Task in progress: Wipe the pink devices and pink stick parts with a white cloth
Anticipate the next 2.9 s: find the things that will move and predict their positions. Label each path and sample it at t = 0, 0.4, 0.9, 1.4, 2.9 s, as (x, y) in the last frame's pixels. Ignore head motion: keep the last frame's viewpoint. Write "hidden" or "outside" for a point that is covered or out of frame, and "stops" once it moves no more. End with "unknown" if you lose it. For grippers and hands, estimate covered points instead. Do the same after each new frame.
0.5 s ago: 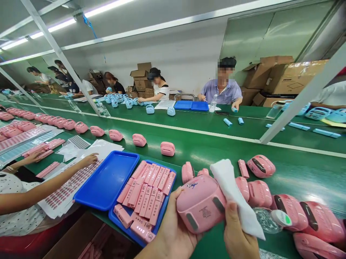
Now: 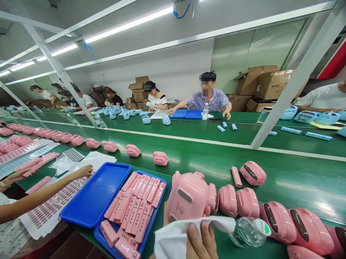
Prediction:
pink device with handle: (178, 206) (188, 202) (182, 154) (190, 159) (198, 164)
white cloth: (201, 174) (198, 161) (196, 150) (201, 166) hidden

